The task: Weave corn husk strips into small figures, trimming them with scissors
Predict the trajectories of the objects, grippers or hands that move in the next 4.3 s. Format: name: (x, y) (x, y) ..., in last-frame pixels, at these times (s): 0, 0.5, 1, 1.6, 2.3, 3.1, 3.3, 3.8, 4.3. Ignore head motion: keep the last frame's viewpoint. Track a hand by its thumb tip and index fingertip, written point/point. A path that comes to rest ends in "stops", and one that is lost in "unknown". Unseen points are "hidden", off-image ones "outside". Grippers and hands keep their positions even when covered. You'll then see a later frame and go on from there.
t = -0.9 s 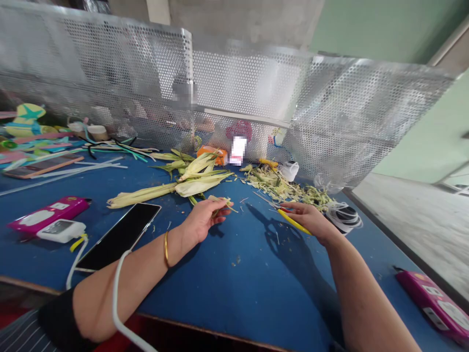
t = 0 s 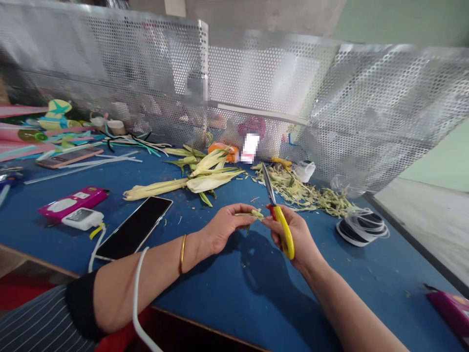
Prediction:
scissors with yellow and red handles: (276, 211) (271, 216) (275, 215) (255, 228) (269, 231) (261, 235) (260, 234) (264, 231) (264, 238)
small woven corn husk figure: (256, 214) (255, 221) (256, 218) (246, 212) (225, 186) (233, 193) stops
left hand: (260, 219)/(257, 213) (262, 219)/(258, 220) (255, 205)/(256, 205) (256, 216)/(253, 221) (230, 187)/(227, 188) (241, 198)/(234, 196) (242, 198)/(234, 196) (241, 195)/(238, 193) (238, 195)/(239, 195)
right hand: (261, 219)/(267, 209) (257, 225)/(265, 211) (260, 221)/(269, 209) (270, 232)/(259, 212) (255, 234)/(258, 219) (247, 230)/(248, 237) (247, 229)/(248, 241) (251, 230)/(252, 229) (253, 238)/(258, 220)

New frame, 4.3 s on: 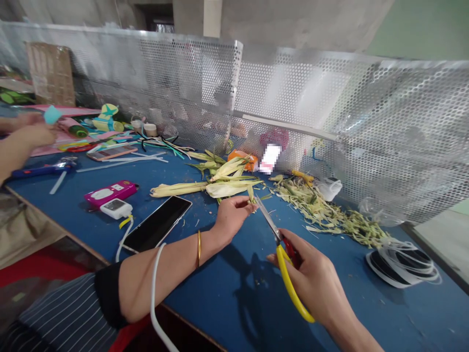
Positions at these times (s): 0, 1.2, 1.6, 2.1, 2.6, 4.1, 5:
scissors with yellow and red handles: (282, 254) (292, 245) (304, 242) (295, 246) (293, 247) (324, 267) (327, 269)
small woven corn husk figure: (252, 200) (257, 204) (260, 208) (258, 204) (258, 206) (262, 225) (261, 228)
left hand: (258, 205)/(259, 205) (260, 205)/(261, 209) (260, 208)/(261, 210) (259, 207)/(261, 208) (258, 209)/(263, 207) (259, 220)/(266, 228) (260, 222)/(268, 229)
right hand: (271, 252)/(276, 234) (277, 243)/(280, 232) (294, 230)/(286, 229) (283, 248)/(286, 229) (286, 252)/(286, 233) (314, 276)/(302, 247) (317, 276)/(306, 254)

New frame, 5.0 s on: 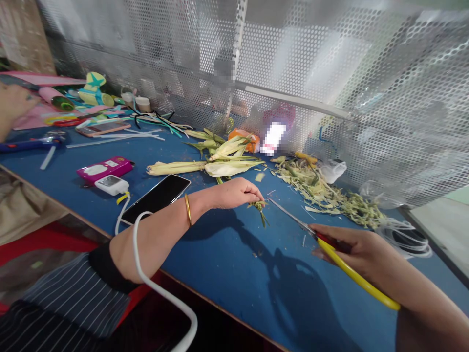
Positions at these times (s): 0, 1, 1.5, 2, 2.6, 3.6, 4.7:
scissors with yellow and red handles: (324, 244) (295, 241) stops
small woven corn husk figure: (259, 206) (275, 212) (274, 212) (276, 207) (273, 227) (283, 228) (280, 221)
left hand: (259, 201)/(266, 207) (276, 202)/(272, 209) (282, 209)/(275, 213) (286, 211)/(281, 212) (286, 236)/(281, 234) (286, 233)/(280, 238) (283, 218)/(279, 214)
right hand: (313, 251)/(303, 231) (273, 219)/(273, 229) (268, 219)/(270, 234) (275, 216)/(275, 234) (278, 216)/(276, 223) (283, 215)/(282, 222) (280, 218)/(280, 223)

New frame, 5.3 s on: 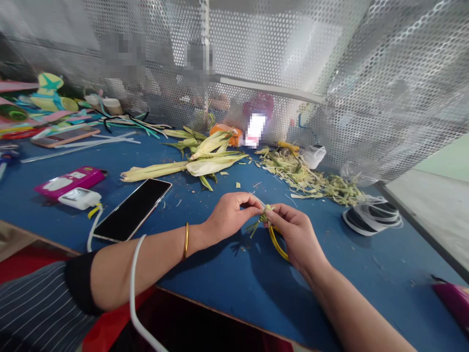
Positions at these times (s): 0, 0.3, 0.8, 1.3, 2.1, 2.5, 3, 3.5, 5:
small woven corn husk figure: (264, 215) (266, 207) (265, 205) (265, 209) (262, 202) (259, 202) (276, 193) hidden hidden
left hand: (261, 210)/(261, 213) (266, 214)/(263, 208) (267, 214)/(264, 206) (266, 218)/(263, 215) (267, 213)/(261, 210) (264, 207)/(259, 207) (249, 192)/(249, 194) (249, 203)/(252, 203) (257, 241)/(261, 241)
right hand: (264, 209)/(265, 217) (267, 206)/(267, 216) (266, 209)/(267, 216) (270, 212)/(274, 218) (253, 214)/(256, 225) (253, 216)/(258, 229) (273, 204)/(271, 211) (298, 181)/(302, 183) (267, 180)/(265, 184)

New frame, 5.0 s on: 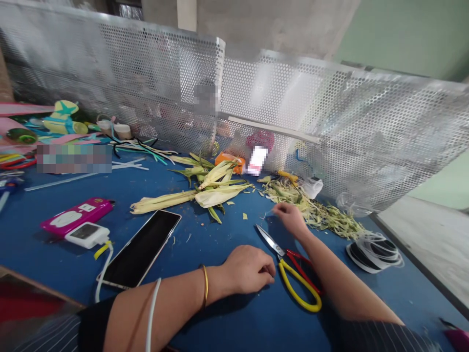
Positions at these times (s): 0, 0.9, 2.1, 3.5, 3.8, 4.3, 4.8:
scissors with yellow and red handles: (289, 266) (279, 249) (275, 242) (298, 246) (301, 236) (298, 241) (291, 237)
left hand: (272, 281)/(276, 281) (285, 265)/(272, 274) (285, 261)/(267, 271) (286, 266)/(265, 276) stops
right hand: (274, 211)/(272, 214) (285, 262)/(275, 236) (277, 245)/(269, 233) (297, 249)/(286, 236) (299, 241)/(293, 229) (299, 245)/(291, 232) (296, 242)/(287, 230)

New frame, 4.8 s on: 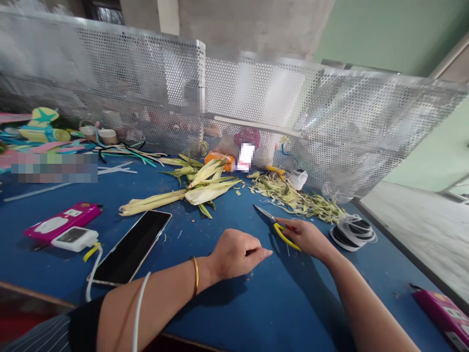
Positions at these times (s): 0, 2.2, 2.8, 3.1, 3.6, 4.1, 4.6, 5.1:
scissors with yellow and red handles: (278, 227) (269, 202) (268, 221) (299, 222) (297, 223) (301, 229) stops
broad pale corn husk: (207, 193) (207, 193) (207, 193) (207, 193) (207, 193) (215, 192) (239, 188) (278, 187)
left hand: (270, 251)/(250, 262) (271, 257)/(253, 265) (267, 252)/(249, 261) (263, 244)/(246, 254) (262, 239)/(247, 250) (208, 203)/(210, 200) (216, 192)/(220, 193) (274, 184)/(269, 180)
right hand: (284, 232)/(276, 222) (267, 201)/(263, 199) (272, 218)/(266, 213) (300, 222)/(292, 218) (299, 226)/(298, 217) (260, 233)/(253, 226) (267, 226)/(261, 222) (276, 214)/(274, 208)

